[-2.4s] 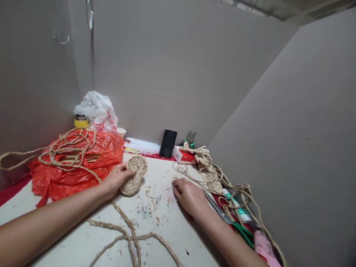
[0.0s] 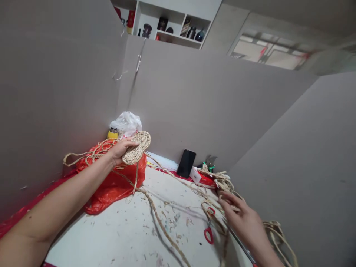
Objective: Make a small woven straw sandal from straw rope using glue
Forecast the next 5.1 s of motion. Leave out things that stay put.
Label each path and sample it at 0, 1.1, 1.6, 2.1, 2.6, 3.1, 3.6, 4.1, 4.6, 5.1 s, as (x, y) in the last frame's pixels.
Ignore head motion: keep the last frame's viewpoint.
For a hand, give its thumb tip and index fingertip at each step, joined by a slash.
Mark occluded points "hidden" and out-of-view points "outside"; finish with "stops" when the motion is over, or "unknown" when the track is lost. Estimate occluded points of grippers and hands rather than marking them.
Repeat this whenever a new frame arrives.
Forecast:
woven straw sandal sole: (137, 148) (158, 189) (165, 216) (163, 215) (163, 232) (162, 236) (161, 228) (164, 217) (163, 205) (162, 190)
long braided straw rope: (156, 211) (180, 175) (182, 170) (167, 166) (160, 184) (160, 187) (150, 199) (144, 194) (140, 193) (142, 186)
left hand: (141, 146)/(142, 143) (165, 183)/(167, 175) (177, 208)/(176, 204) (175, 209)/(176, 207) (180, 225)/(178, 229) (177, 222)/(171, 229) (176, 207)/(171, 213) (177, 193)/(171, 202) (168, 189)/(166, 196) (164, 184)/(163, 190)
right hand: (218, 198)/(218, 193) (214, 189)/(209, 192) (191, 197)/(191, 196) (188, 202)/(186, 200) (180, 207)/(180, 214) (178, 209)/(174, 209) (186, 213)/(182, 209) (192, 214)/(184, 212) (185, 205)/(188, 200) (180, 212)/(181, 211)

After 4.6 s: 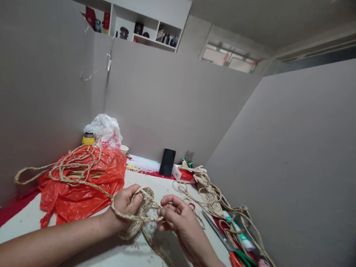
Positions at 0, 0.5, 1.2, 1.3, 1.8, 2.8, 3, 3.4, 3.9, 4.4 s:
woven straw sandal sole: (138, 214) (138, 197) (137, 223) (137, 223) stops
long braided straw rope: (113, 204) (116, 196) (119, 195) (119, 195) (118, 197) (119, 196) (119, 195) (119, 193) (119, 197) (119, 196)
left hand: (143, 195)/(142, 203) (140, 190)/(140, 196) (150, 196)/(147, 204) (150, 196)/(148, 204) (152, 196)/(151, 204) (152, 196)/(153, 203) (152, 197)/(152, 203) stops
right hand: (158, 210)/(163, 204) (153, 219)/(155, 217) (159, 209)/(160, 210) (159, 210)/(161, 210) (160, 212)/(159, 207) (160, 211)/(161, 208) (160, 211)/(161, 208) (160, 211)/(161, 209) (159, 210)/(159, 207) (158, 209)/(159, 207)

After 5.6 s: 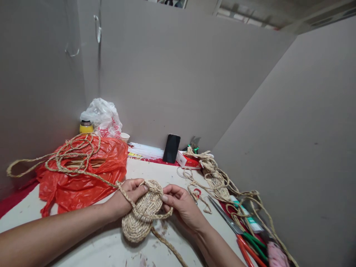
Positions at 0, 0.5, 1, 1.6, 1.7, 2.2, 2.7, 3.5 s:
woven straw sandal sole: (143, 211) (144, 208) (145, 202) (143, 202) (142, 201) (141, 201) (143, 198) (142, 202)
long braided straw rope: (118, 185) (118, 185) (117, 184) (117, 182) (117, 181) (118, 179) (123, 181) (127, 150)
left hand: (152, 186)/(154, 191) (152, 188)/(151, 185) (151, 188)/(147, 181) (148, 189)/(145, 184) (147, 189)/(145, 184) (143, 184)/(143, 176) (157, 205)/(150, 209) (146, 185)/(146, 183)
right hand: (162, 197)/(163, 195) (162, 197)/(163, 194) (163, 190)/(162, 188) (164, 188)/(166, 192) (166, 187)/(169, 192) (174, 189)/(177, 194) (176, 187)/(178, 191) (224, 217)/(225, 222)

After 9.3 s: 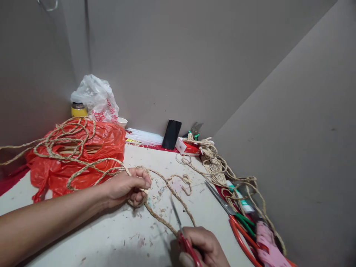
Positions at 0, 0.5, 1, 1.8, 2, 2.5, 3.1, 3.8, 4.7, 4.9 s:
woven straw sandal sole: (138, 193) (130, 198) (131, 196) (130, 204) (134, 200) (131, 209) (138, 188) (158, 190) (152, 175) (152, 177)
long braided straw rope: (111, 162) (99, 163) (101, 164) (98, 177) (100, 178) (110, 186) (137, 160) (128, 165) (117, 171) (117, 173)
small red-handled scissors: hidden hidden outside (214, 220) (211, 208) stops
left hand: (151, 186)/(149, 184) (153, 184)/(147, 185) (149, 176)/(143, 178) (156, 200)/(154, 196) (162, 212)/(157, 209) (157, 213)/(158, 207) (142, 170)/(139, 165) (162, 172)/(154, 174) (153, 169)/(157, 174) (151, 171)/(156, 180)

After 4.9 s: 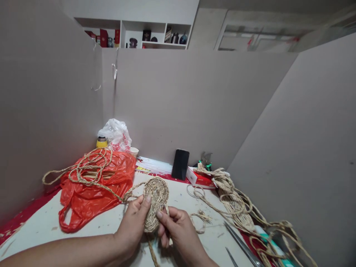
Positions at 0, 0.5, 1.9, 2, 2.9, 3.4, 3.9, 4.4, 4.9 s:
woven straw sandal sole: (155, 203) (156, 199) (149, 192) (151, 197) (157, 209) (159, 206) (158, 208) (155, 205) (153, 203)
left hand: (153, 196)/(159, 207) (155, 194)/(159, 198) (156, 198)/(157, 197) (158, 200)/(157, 200) (158, 200)/(161, 200) (154, 193)/(159, 200) (155, 195)/(153, 209) (158, 199)/(158, 195) (157, 197)/(157, 195)
right hand: (157, 210)/(160, 227) (162, 205)/(167, 227) (170, 197)/(162, 201) (175, 193)/(168, 194) (165, 202)/(169, 216) (169, 199)/(172, 211) (167, 200)/(172, 213) (166, 201)/(166, 213) (162, 205)/(167, 216)

